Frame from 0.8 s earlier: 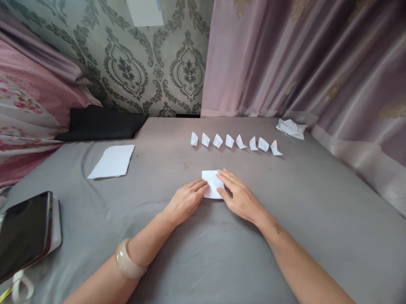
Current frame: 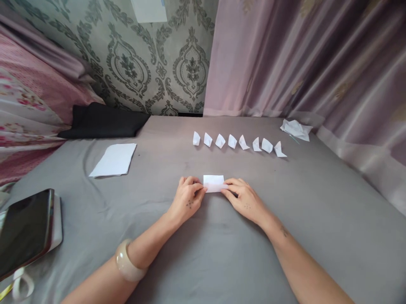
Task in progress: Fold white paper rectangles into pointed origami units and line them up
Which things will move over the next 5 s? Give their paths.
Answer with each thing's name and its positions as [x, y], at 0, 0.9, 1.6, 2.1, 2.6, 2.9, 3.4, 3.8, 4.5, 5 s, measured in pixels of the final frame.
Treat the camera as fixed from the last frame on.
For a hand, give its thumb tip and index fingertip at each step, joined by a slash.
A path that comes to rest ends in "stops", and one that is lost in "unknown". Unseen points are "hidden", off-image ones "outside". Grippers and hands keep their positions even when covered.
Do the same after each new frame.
left hand: [206, 189]/[206, 194] [206, 180]/[204, 189] [204, 179]/[203, 190] [205, 180]/[203, 189] [204, 180]/[202, 189] [203, 180]/[202, 190] [204, 181]/[202, 190] [204, 181]/[202, 179] [193, 181]/[207, 183] [198, 186]/[207, 184]
right hand: [224, 190]/[220, 194] [223, 181]/[223, 189] [222, 181]/[226, 190] [222, 180]/[226, 189] [223, 181]/[226, 188] [223, 181]/[225, 188] [223, 181]/[226, 188] [222, 182]/[217, 177] [215, 201]/[207, 185] [210, 205]/[205, 188]

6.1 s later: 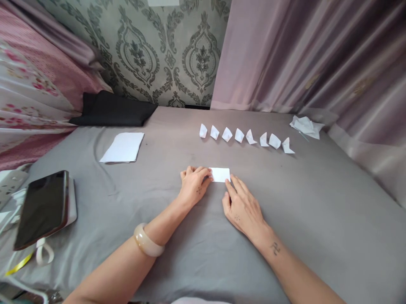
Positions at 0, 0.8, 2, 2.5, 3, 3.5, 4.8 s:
white folded paper: [219, 175] [222, 174] [214, 173] [209, 174] [209, 172] stops
left hand: [212, 178]/[212, 177] [213, 181]/[213, 180] [208, 170]/[207, 175] [197, 170]/[197, 174] [203, 184]/[206, 186] [203, 182]/[205, 183] [203, 179]/[202, 183]
right hand: [228, 194]/[226, 179] [224, 181]/[228, 163] [224, 183]/[214, 183] [223, 185]/[211, 182] [219, 186]/[213, 180] [220, 178]/[214, 181] [219, 177]/[219, 180]

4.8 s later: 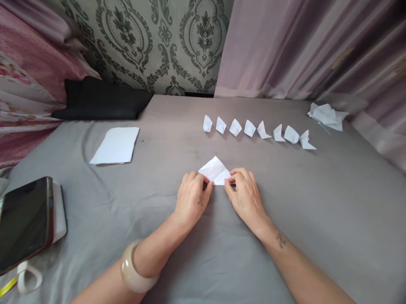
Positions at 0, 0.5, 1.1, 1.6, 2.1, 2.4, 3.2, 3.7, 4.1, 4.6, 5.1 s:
white folded paper: [215, 171] [216, 172] [217, 170] [218, 172] [219, 172] [219, 172] [219, 179] [223, 177] stops
left hand: [210, 183]/[208, 186] [202, 181]/[205, 179] [211, 185]/[224, 179] [208, 185]/[223, 178] [208, 179]/[213, 169] [206, 171]/[206, 170] [210, 200]/[218, 190] [208, 196]/[224, 194] [220, 191]/[225, 190] [219, 182]/[216, 187] [219, 182]/[217, 184]
right hand: [228, 180]/[228, 183] [228, 180]/[228, 184] [228, 180]/[229, 183] [237, 182]/[235, 182] [215, 198]/[216, 181] [215, 196]/[215, 180] [237, 194]/[221, 188] [241, 198]/[225, 194] [237, 196]/[226, 194] [241, 197]/[226, 194] [243, 198]/[229, 197]

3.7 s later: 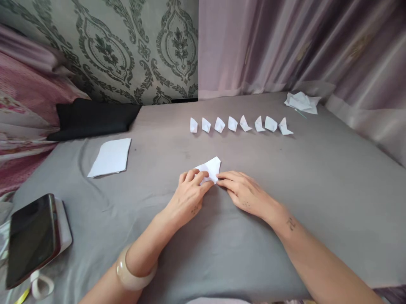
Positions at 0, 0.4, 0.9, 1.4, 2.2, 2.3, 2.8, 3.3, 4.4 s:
left hand: [199, 188]/[214, 185] [209, 182]/[214, 181] [208, 175]/[207, 181] [209, 176]/[207, 178] [208, 174]/[208, 178] [209, 174]/[208, 178] [210, 174]/[207, 178] [210, 174]/[206, 177] [205, 169]/[203, 172]

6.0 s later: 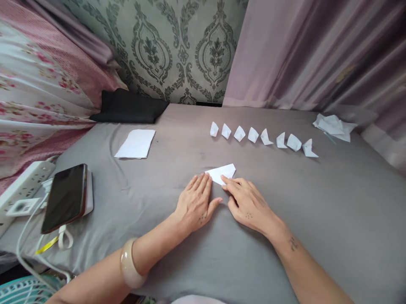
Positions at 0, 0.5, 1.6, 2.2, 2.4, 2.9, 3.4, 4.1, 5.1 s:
left hand: [219, 198]/[212, 178] [217, 191]/[223, 183] [217, 177]/[218, 181] [222, 177]/[217, 163] [222, 177]/[219, 167] [218, 176]/[218, 168] [219, 175]/[220, 173] [219, 175]/[219, 176] [228, 192]/[224, 179]
right hand: [233, 198]/[219, 180] [240, 191]/[225, 181] [236, 198]/[221, 189] [228, 175]/[227, 160] [229, 176]/[226, 165] [229, 176]/[227, 168] [228, 177]/[224, 171] [233, 178]/[224, 177] [235, 183]/[223, 176]

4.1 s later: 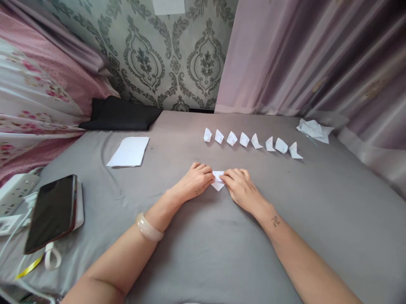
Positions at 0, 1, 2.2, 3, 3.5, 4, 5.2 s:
left hand: [214, 180]/[214, 181] [223, 196]/[219, 183] [208, 175]/[207, 176] [219, 184]/[217, 185] [214, 188]/[212, 191] [211, 184]/[210, 188] [211, 185]/[208, 190]
right hand: [228, 181]/[219, 181] [229, 186]/[218, 180] [225, 179]/[225, 174] [238, 184]/[233, 187] [237, 190]/[232, 190] [236, 184]/[235, 189] [236, 183]/[239, 192]

